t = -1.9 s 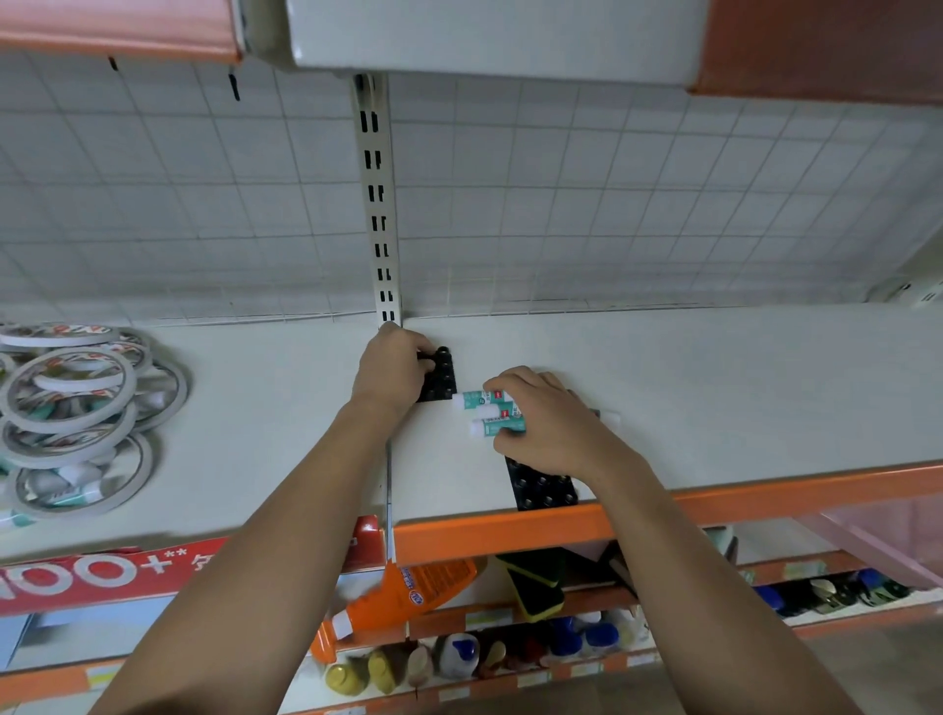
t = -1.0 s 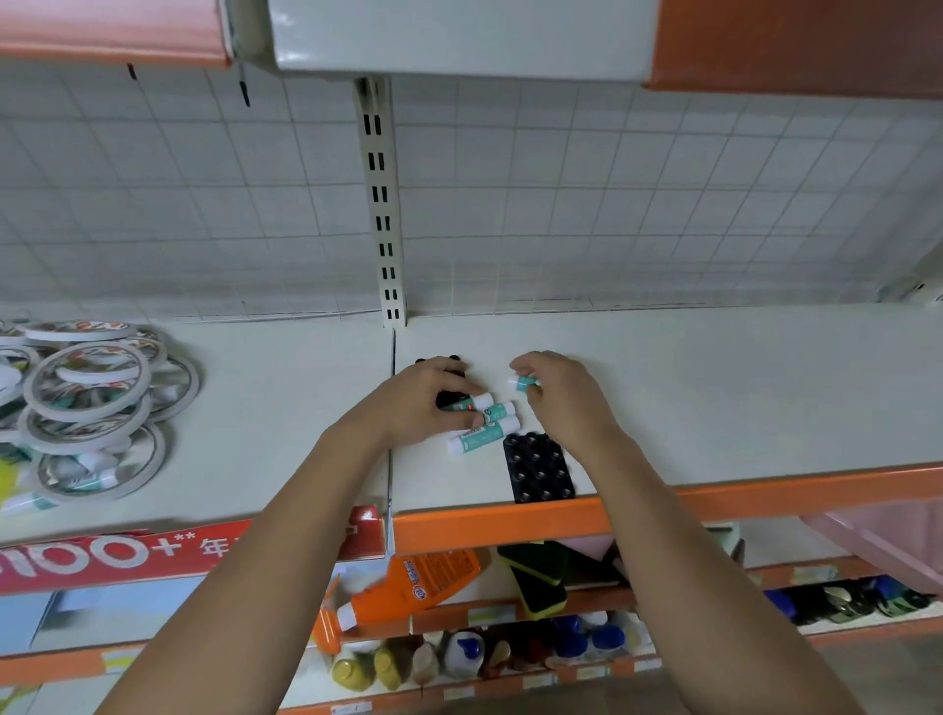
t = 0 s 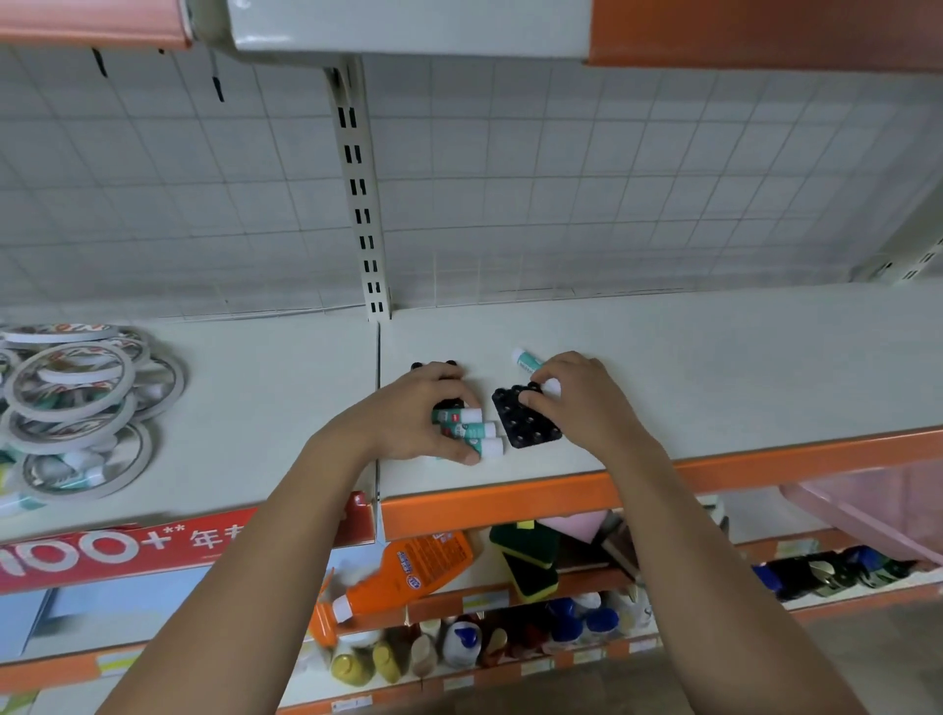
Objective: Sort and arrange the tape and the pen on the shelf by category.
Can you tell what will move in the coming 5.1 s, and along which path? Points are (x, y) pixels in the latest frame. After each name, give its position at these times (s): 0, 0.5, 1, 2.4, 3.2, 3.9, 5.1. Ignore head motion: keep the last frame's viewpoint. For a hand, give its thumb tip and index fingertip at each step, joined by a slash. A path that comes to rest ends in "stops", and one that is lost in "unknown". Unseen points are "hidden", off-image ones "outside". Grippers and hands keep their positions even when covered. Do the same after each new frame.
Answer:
black pack of small cylinders: (439, 377) (439, 377) (439, 377) (450, 380) (461, 378) (470, 377) (470, 377)
black pack of small cylinders: (526, 416) (516, 413) (485, 387) (493, 377) (502, 380) stops
bunch of three glue sticks: (469, 431) (472, 427) (469, 439) (455, 461) stops
green and white glue stick: (536, 370) (546, 375) (539, 367) (518, 449) hidden hidden hidden
white tape roll: (71, 380) (71, 380) (71, 380) (71, 380) (71, 380) (40, 388) outside
left hand: (476, 459)/(482, 410) (485, 454)/(483, 405) (483, 467)/(487, 411) (466, 391)/(470, 380) (309, 386)/(318, 378) outside outside
right hand: (523, 392)/(533, 376) (523, 406)/(543, 382) (533, 387)/(534, 385) (502, 386)/(497, 367) (355, 380)/(347, 362) outside/(23, 401) outside

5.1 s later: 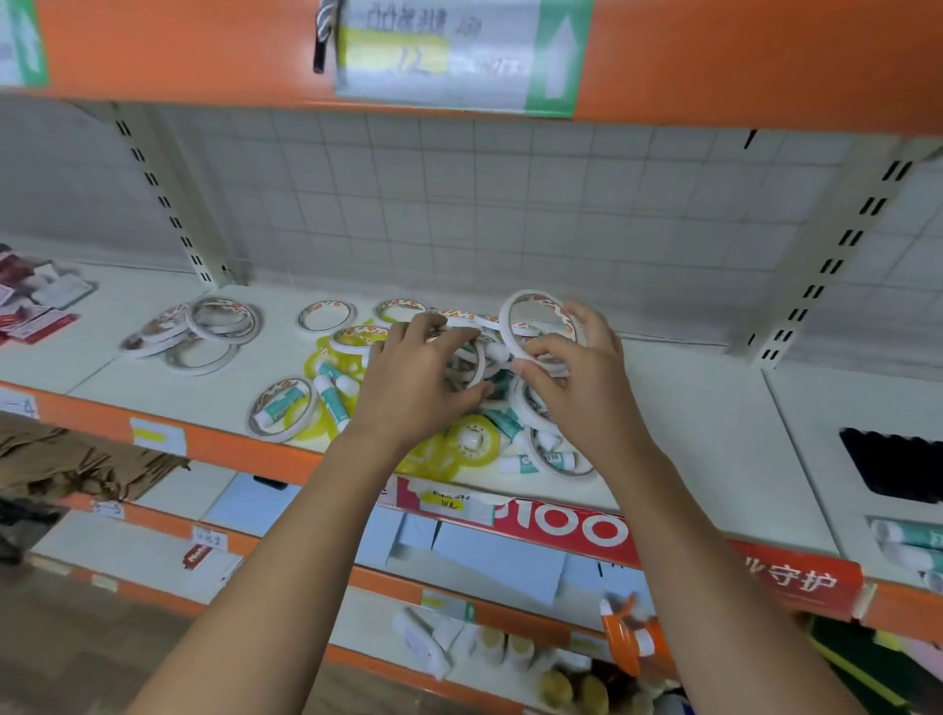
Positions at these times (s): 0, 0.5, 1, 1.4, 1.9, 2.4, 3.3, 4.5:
white tape roll: (458, 361) (357, 325) (189, 314) (132, 333) (136, 336) (128, 345) stops
white tape roll: (539, 327) (434, 325) (272, 298) (207, 326) (206, 333) stops
white tape roll: (327, 317) (327, 317) (327, 317) (327, 317) (327, 317) (327, 317) (308, 309) (193, 297)
white tape roll: (361, 339) (361, 339) (361, 339) (361, 339) (361, 339) (340, 330) (293, 311) (217, 311)
left hand: (489, 384)/(471, 328) (390, 343)/(385, 302) (224, 336)/(219, 294) (163, 354)/(160, 316) (170, 367)/(168, 300) (286, 334)/(296, 304) (311, 330)/(309, 282) (196, 281)/(218, 287)
right hand: (518, 365)/(523, 359) (402, 346)/(427, 327) (232, 321)/(268, 281) (171, 352)/(198, 311) (179, 366)/(213, 298) (311, 314)/(335, 302) (249, 322)/(301, 290) (197, 318)/(224, 301)

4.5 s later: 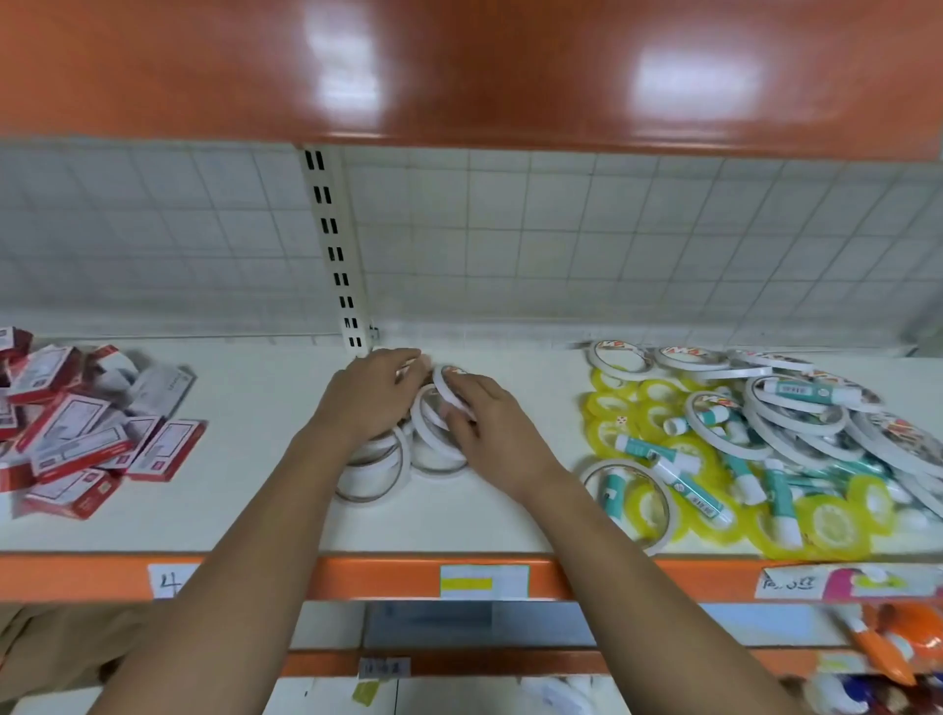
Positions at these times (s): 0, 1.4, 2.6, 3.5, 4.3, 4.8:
green and white glue stick: (657, 454) (663, 450) outside outside hidden hidden
green and white glue stick: (693, 492) (732, 474) outside outside outside hidden
left hand: (425, 358)/(427, 359) (678, 459)/(677, 425) outside outside outside (902, 420)/(874, 411)
right hand: (449, 407)/(450, 377) (733, 507)/(725, 464) outside outside outside outside/(930, 385)

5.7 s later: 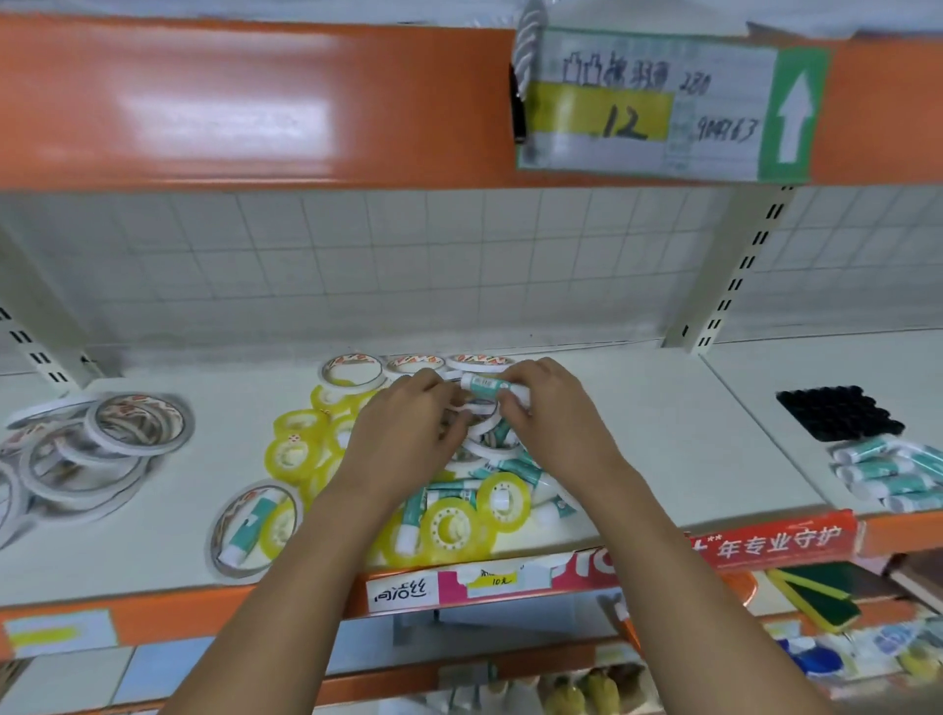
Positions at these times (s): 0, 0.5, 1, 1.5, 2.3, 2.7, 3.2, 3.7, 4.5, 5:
green and white glue stick: (494, 389) (572, 385) (767, 427) (940, 466) (932, 460) hidden hidden hidden hidden hidden
white tape roll: (464, 405) (489, 368) (671, 395) (837, 421) (842, 431) (838, 431) (642, 448) (342, 455) (34, 443) (38, 437)
left hand: (467, 410)/(459, 400) (515, 405)/(504, 395) (698, 435)/(692, 420) (882, 457)/(871, 442) (887, 466)/(876, 448) (873, 483)/(871, 465) (623, 432)/(621, 411) (246, 460)/(261, 460) outside outside
right hand: (505, 391)/(505, 377) (567, 394)/(566, 365) (749, 431)/(753, 407) outside/(926, 447) (924, 463)/(919, 443) (884, 423)/(866, 411) (669, 418)/(656, 393) (295, 507)/(326, 408) outside/(18, 409) outside/(15, 411)

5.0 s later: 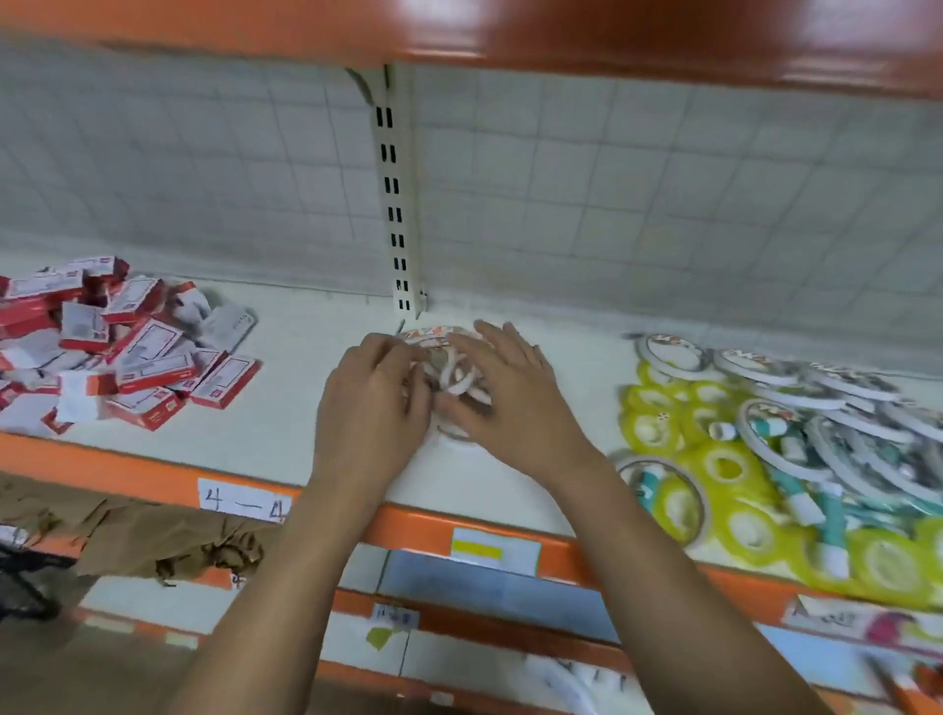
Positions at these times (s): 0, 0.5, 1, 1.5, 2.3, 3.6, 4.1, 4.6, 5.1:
yellow tape roll: hidden hidden (667, 433) (668, 417) (641, 415) outside outside outside outside
yellow tape roll: hidden hidden (717, 460) (737, 448) (717, 452) outside outside outside outside
left hand: (414, 371)/(419, 363) (643, 463)/(641, 447) (672, 418)/(667, 394) (670, 446)/(646, 421) (640, 435)/(651, 394) outside outside outside outside/(932, 406)
right hand: (439, 394)/(450, 338) (679, 468)/(678, 443) (733, 510)/(725, 490) (717, 468)/(752, 445) (690, 461)/(715, 409) outside outside outside outside/(942, 439)

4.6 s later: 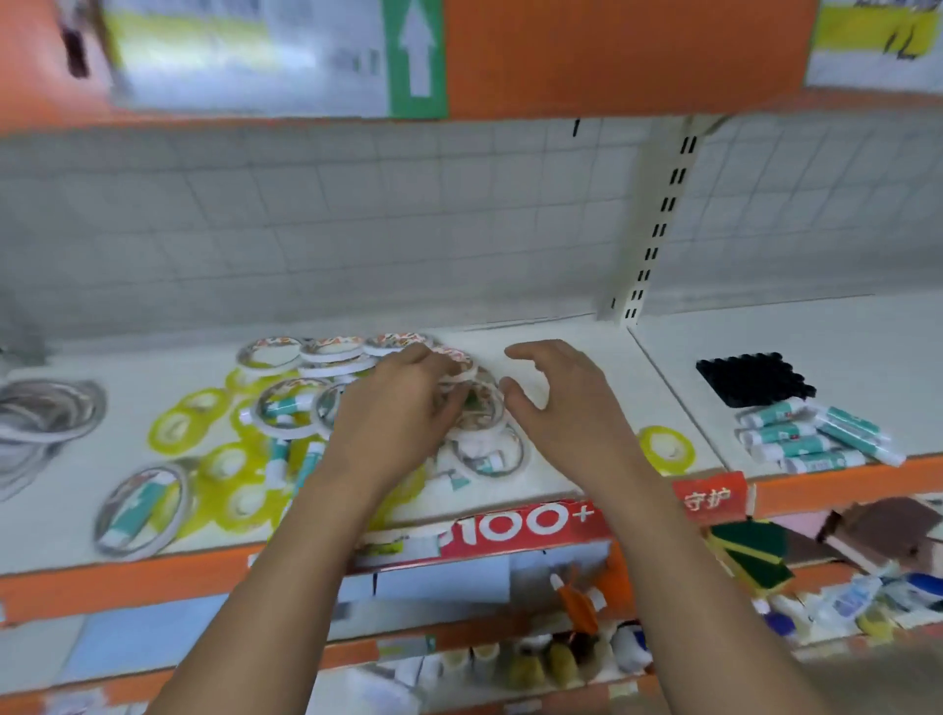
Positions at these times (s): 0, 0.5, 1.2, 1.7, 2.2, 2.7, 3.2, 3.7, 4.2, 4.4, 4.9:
white tape roll: (398, 345) (398, 345) (375, 330) (4, 406) outside outside outside outside outside outside hidden
white tape roll: (449, 364) (435, 363) (431, 356) (97, 417) outside outside outside outside outside outside hidden
white tape roll: hidden hidden hidden hidden hidden hidden hidden (299, 368) (323, 372) (270, 365) outside
white tape roll: hidden hidden hidden hidden hidden hidden hidden (367, 380) (361, 383) (316, 366) outside
left hand: (464, 386)/(458, 368) (384, 367)/(386, 353) (367, 353)/(363, 344) outside outside outside (182, 435)/(192, 424) (283, 392)/(288, 378) (319, 379)/(322, 378) (272, 372)/(273, 367) outside
right hand: (507, 383)/(506, 353) (425, 381)/(435, 376) (414, 379)/(423, 371) (61, 452)/(71, 439) outside outside (202, 440)/(213, 419) (352, 390)/(370, 374) (360, 403)/(370, 395) (324, 390)/(332, 382) outside

